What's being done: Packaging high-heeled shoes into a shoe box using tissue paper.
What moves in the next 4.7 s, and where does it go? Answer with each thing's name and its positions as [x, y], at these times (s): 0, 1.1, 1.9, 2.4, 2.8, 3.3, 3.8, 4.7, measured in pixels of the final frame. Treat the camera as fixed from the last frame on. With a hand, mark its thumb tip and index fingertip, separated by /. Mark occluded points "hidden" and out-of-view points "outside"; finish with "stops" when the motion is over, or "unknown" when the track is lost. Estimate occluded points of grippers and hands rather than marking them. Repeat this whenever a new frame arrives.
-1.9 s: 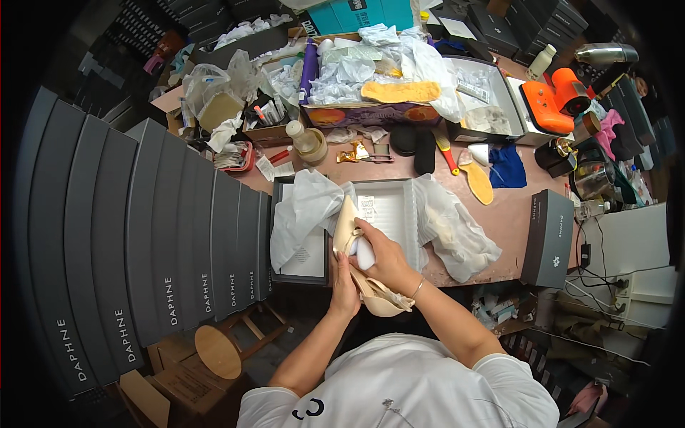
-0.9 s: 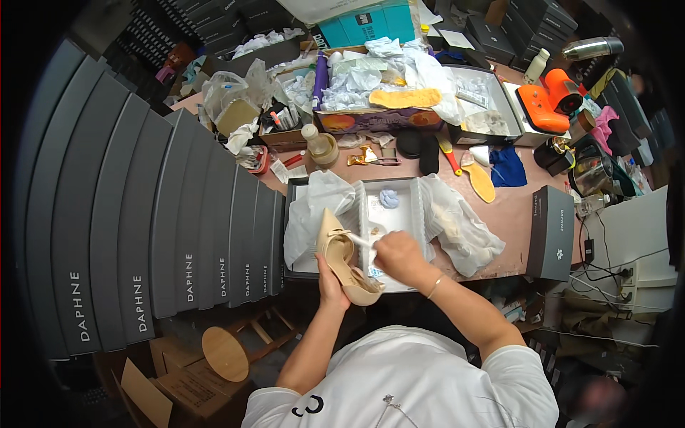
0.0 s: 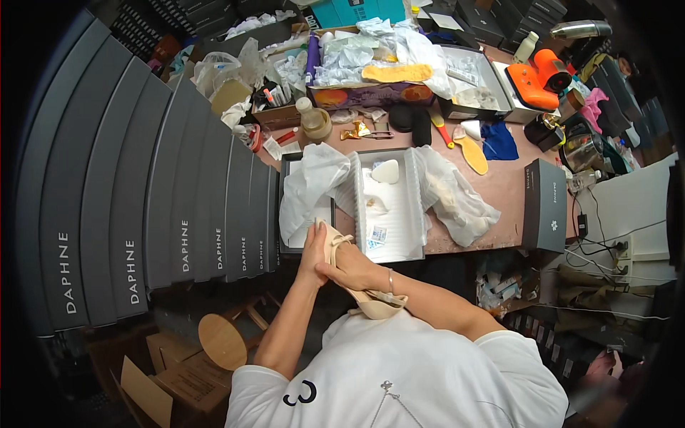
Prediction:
beige high-heeled shoe: [353, 274] [365, 227] [356, 278] [352, 241] [348, 248] [369, 266] [353, 235] [319, 179]
crumpled bluish paper wad: [381, 168] [381, 168] [381, 168] [381, 168] [381, 168] [381, 168] [362, 225] hidden
white toe insert: [385, 171] [385, 171] [385, 171] [354, 228] [343, 236] [344, 227] [346, 219] hidden
left hand: [320, 223]/[330, 222] [331, 204]/[349, 205] [326, 240]/[357, 234] [326, 237]/[354, 228] [342, 247]/[355, 245] [346, 246]/[361, 242] [338, 233]/[351, 224] [319, 206]/[312, 194]
right hand: [320, 271]/[328, 262] [359, 243]/[344, 227] [387, 203]/[382, 194] [370, 238]/[370, 229] [377, 199]/[380, 186] [354, 229]/[338, 200] [368, 233]/[368, 217] [444, 217]/[455, 194]

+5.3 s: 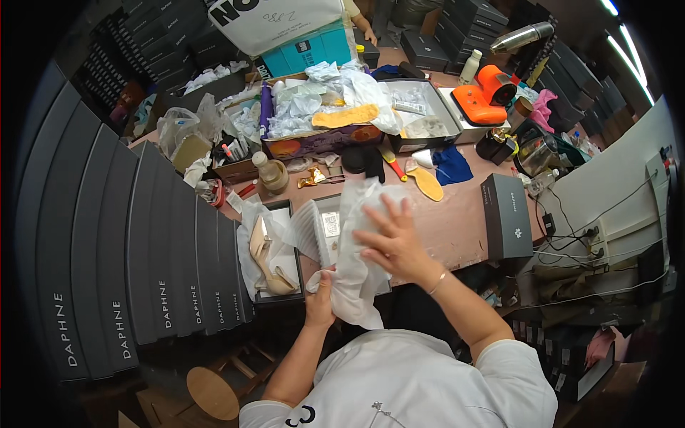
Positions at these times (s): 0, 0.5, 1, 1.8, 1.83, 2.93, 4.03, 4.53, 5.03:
beige high-heeled shoe: [353, 262] [352, 254] [391, 183] [329, 300] [328, 299] [316, 285] [321, 297] [320, 323] [340, 303]
white tissue shoe sleeve: [359, 255] [315, 279] [351, 223] stops
crumpled bluish paper wad: hidden hidden [406, 196] hidden hidden [341, 237] hidden hidden hidden
white toe insert: hidden hidden hidden hidden hidden [310, 276] [348, 245] stops
left hand: [323, 269]/[334, 259] [254, 263]/[277, 259] [331, 243]/[330, 241] [298, 288]/[330, 274] [297, 287]/[329, 273] [290, 280]/[317, 269] [289, 290]/[310, 275] [281, 278]/[287, 277] [309, 256]/[317, 256]
right hand: [365, 254]/[364, 241] [372, 268]/[367, 243] [418, 216]/[414, 209] [319, 285]/[308, 265] [318, 283]/[308, 264] [344, 244]/[346, 238] [288, 287]/[292, 280] [284, 320]/[290, 308] [310, 293]/[309, 268]

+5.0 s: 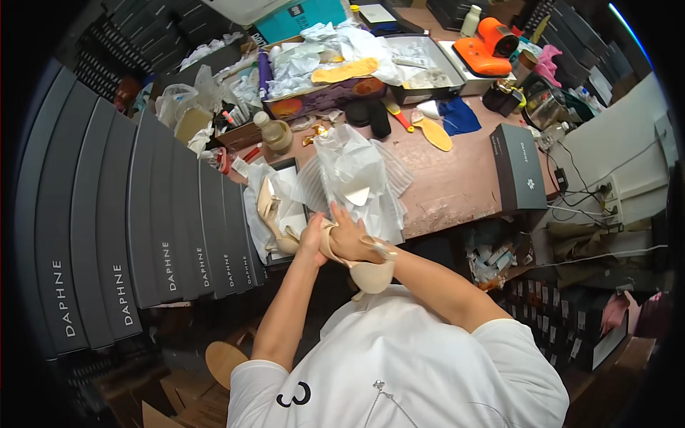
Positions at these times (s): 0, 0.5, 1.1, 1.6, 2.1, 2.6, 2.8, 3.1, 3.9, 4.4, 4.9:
beige high-heeled shoe: [353, 257] [347, 282] [337, 278] [340, 251] [343, 251] [332, 247] [348, 253] [339, 260] [363, 241] [354, 211] [356, 217]
crumpled bluish paper wad: hidden hidden hidden hidden hidden [343, 194] [356, 195] [356, 201] [355, 220] [345, 202] hidden
white toe insert: [358, 197] [358, 197] [358, 197] [348, 191] [340, 235] [320, 232] [324, 237] [329, 244] hidden hidden hidden
left hand: [319, 212]/[328, 212] [321, 226]/[327, 220] [296, 252]/[326, 238] [312, 246]/[340, 236] [334, 242]/[340, 236] [312, 239]/[341, 237] [326, 244]/[341, 236] [326, 255]/[352, 256] [349, 236]/[380, 241] [277, 245]/[280, 236] [281, 239]/[272, 238]
right hand: [322, 249]/[320, 224] [329, 270]/[329, 248] [380, 244]/[372, 236] [357, 202]/[350, 194] [356, 250]/[345, 235] [351, 201]/[346, 195] [333, 237]/[319, 220] [358, 214]/[344, 196] [352, 225]/[351, 196] [362, 207]/[351, 193] [366, 237]/[369, 216]

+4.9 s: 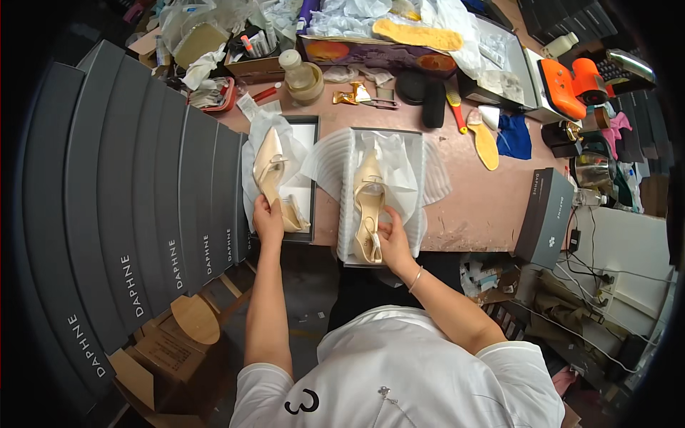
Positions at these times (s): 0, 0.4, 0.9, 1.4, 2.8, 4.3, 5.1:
beige high-heeled shoe: [272, 180] [316, 226] [312, 196] [294, 189] [442, 196] [372, 251] [328, 195]
beige high-heeled shoe: [369, 205] [379, 226] [379, 207] [368, 191] [498, 161] [501, 201] [501, 201]
white tissue shoe sleeve: [262, 160] [262, 160] [262, 160] [262, 160] [262, 160] [307, 176] [351, 249]
left hand: [276, 202]/[267, 197] [304, 255]/[303, 226] [298, 220]/[306, 207] [290, 214]/[303, 198] [423, 181]/[431, 188] [256, 179]/[262, 176] [352, 352]/[377, 343]
right hand: [374, 233]/[384, 208] [382, 253]/[392, 218] [384, 233]/[394, 201] [370, 213]/[358, 207] [479, 176]/[485, 175] [405, 247]/[367, 207] [334, 213]/[329, 188]

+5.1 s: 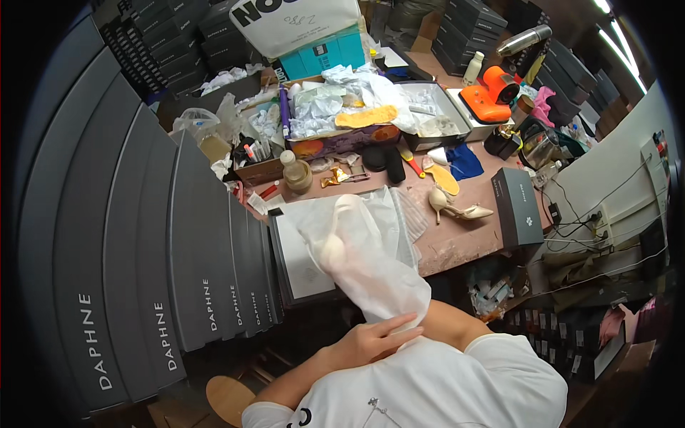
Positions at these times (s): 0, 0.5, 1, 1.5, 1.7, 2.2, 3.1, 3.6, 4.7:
beige high-heeled shoe: [340, 238] [301, 199] [467, 212] [380, 253] stops
beige high-heeled shoe: [456, 208] [456, 208] [456, 208] [459, 203] [454, 217] [386, 252] [373, 253] [392, 252] [382, 252]
white tissue shoe sleeve: [366, 262] [324, 225] [466, 202] [434, 196] stops
white tissue shoe sleeve: [383, 216] [383, 216] [377, 225] [313, 203] [330, 206] [330, 206] [328, 215] [336, 218] [353, 254]
left hand: [396, 351]/[412, 332] [326, 256]/[306, 244] [339, 178]/[342, 180] [335, 253]/[330, 258] [337, 255]/[334, 253] [358, 230]/[372, 228] [331, 239]/[333, 232] [364, 245]/[367, 235] [317, 252]/[308, 221]
right hand: [347, 254]/[338, 245] [404, 264]/[369, 270] [440, 236]/[435, 228] [427, 222]/[435, 205] [455, 228]/[453, 220] [452, 271]/[437, 241] [404, 242]/[374, 243] [432, 247]/[398, 242] [426, 264]/[402, 262]

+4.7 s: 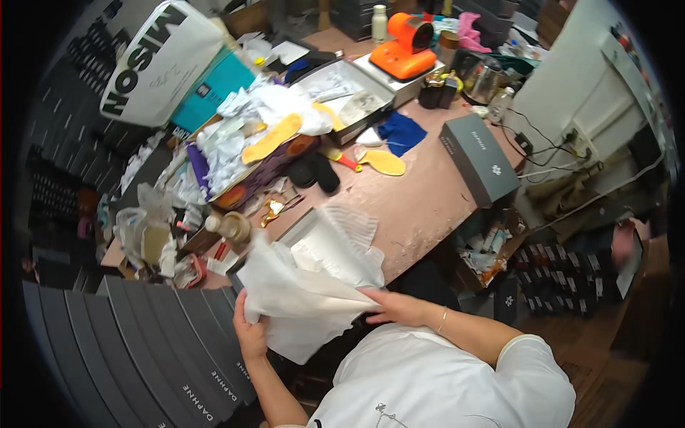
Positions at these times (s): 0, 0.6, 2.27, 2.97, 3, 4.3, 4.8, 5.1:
beige high-heeled shoe: [326, 292] [399, 206] [380, 235] [315, 262] [312, 262] [303, 270] stops
white tissue shoe sleeve: [302, 302] [402, 206] [385, 239] [318, 263] [314, 261] [305, 272] stops
dark gray shoe box lid: [272, 301] [272, 301] [272, 301] [272, 301] [272, 301] [272, 301] [275, 296] [256, 288]
white ribbed foam sheet: [342, 244] [342, 244] [327, 263] [341, 251] [341, 251] [328, 267] [327, 267] [317, 266]
left hand: [272, 308]/[251, 283] [340, 329]/[347, 335] [314, 261]/[293, 240] [343, 273]/[314, 272] [343, 272]/[313, 272] [371, 309]/[357, 300] [317, 313]/[311, 313] [279, 337]/[282, 326]
right hand: [383, 280]/[360, 283] [404, 220]/[403, 195] [412, 262]/[393, 240] [418, 237]/[417, 254] [397, 255]/[398, 276] [312, 280]/[311, 273] [329, 302]/[320, 292] [321, 299]/[309, 281]

